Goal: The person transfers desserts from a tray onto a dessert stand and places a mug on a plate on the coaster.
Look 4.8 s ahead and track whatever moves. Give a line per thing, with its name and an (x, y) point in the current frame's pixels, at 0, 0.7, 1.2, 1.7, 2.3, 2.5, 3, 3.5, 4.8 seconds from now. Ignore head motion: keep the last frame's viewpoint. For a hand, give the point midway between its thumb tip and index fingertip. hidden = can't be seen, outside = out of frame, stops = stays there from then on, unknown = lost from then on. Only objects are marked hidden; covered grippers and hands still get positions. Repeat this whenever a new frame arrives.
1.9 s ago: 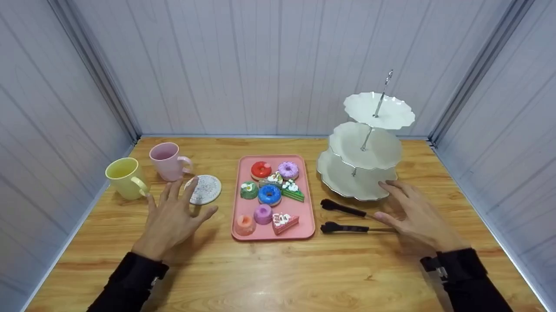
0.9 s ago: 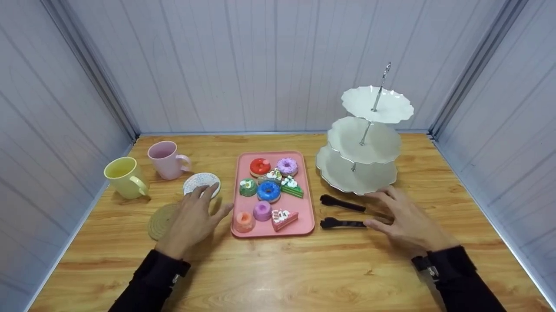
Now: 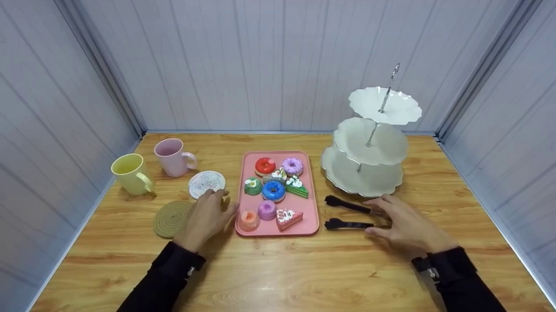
black-tipped serving tongs: (356, 216) (356, 216) (355, 216) (353, 213) (343, 205) (341, 202) (326, 196) (314, 195) (301, 196)
right hand: (363, 216) (360, 217) (359, 218) (357, 217) (349, 210) (346, 207) (334, 202) (324, 199) (310, 202)

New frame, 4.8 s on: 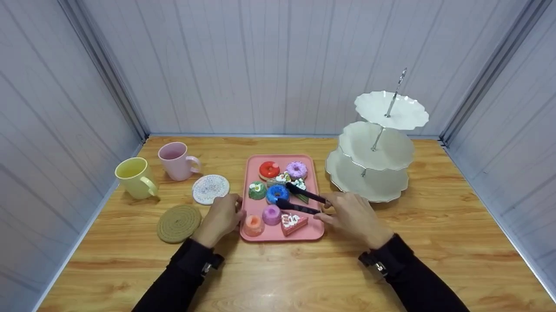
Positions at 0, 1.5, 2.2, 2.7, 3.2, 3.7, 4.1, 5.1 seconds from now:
black-tipped serving tongs: (307, 201) (301, 201) (304, 196) (309, 190) (322, 178) (338, 174) (347, 172) (360, 174)
blue donut: (278, 194) (277, 194) (279, 189) (285, 181) (301, 167) (319, 162) (331, 160) (348, 162)
right hand: (315, 207) (308, 207) (311, 204) (317, 195) (329, 187) (343, 189) (352, 188) (365, 188)

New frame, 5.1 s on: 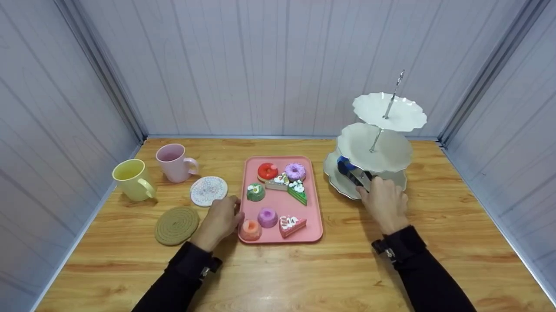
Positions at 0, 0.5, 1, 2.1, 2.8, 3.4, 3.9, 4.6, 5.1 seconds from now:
black-tipped serving tongs: (358, 175) (357, 176) (356, 174) (345, 171) (334, 173) (325, 179) (320, 181) (314, 181) (311, 180)
right hand: (363, 189) (362, 190) (362, 190) (353, 184) (341, 180) (332, 184) (328, 188) (325, 194) (325, 194)

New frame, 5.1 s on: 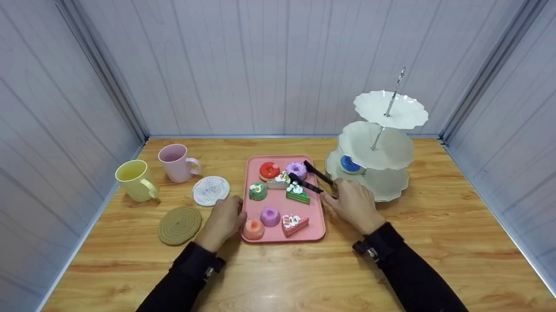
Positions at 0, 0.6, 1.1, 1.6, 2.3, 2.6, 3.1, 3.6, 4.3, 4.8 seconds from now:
black-tipped serving tongs: (313, 179) (312, 178) (313, 178) (313, 176) (322, 177) (332, 178) (349, 180) (368, 184) (388, 188) (394, 186)
purple donut: (296, 170) (297, 170) (296, 169) (297, 168) (304, 167) (312, 167) (331, 167) (348, 170) (367, 176) (376, 175)
right hand: (327, 192) (324, 193) (325, 193) (325, 192) (335, 194) (343, 189) (363, 194) (381, 197) (401, 208) (409, 205)

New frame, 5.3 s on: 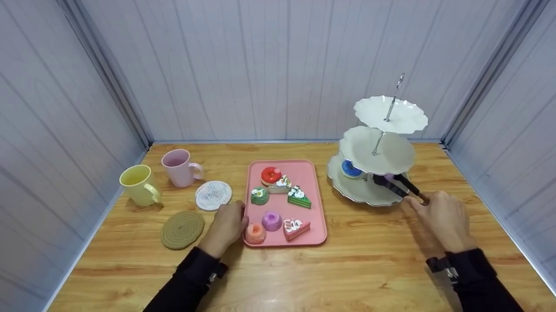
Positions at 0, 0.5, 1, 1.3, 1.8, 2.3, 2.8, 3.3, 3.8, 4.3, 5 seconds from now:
black-tipped serving tongs: (400, 185) (398, 182) (396, 181) (396, 181) (398, 181) (397, 181) (394, 185) (385, 185) (380, 182) (381, 183) (369, 183)
right hand: (411, 200) (405, 191) (402, 188) (402, 190) (405, 192) (407, 191) (406, 195) (397, 198) (393, 192) (394, 196) (384, 193)

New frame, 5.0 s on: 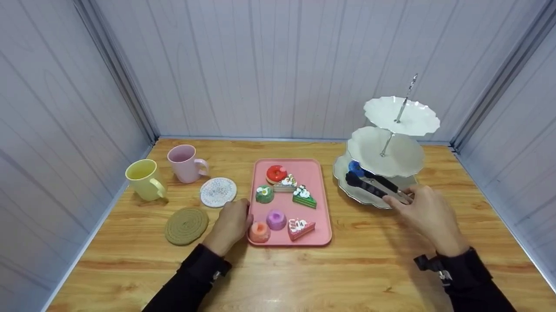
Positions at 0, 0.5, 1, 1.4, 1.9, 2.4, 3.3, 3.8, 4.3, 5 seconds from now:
black-tipped serving tongs: (376, 185) (358, 183) (340, 179) (327, 175) (308, 170) (294, 171) (289, 175) (289, 174) (289, 172) (294, 170)
right hand: (391, 195) (373, 197) (354, 191) (341, 186) (320, 180) (305, 180) (299, 183) (300, 183) (301, 182) (306, 179)

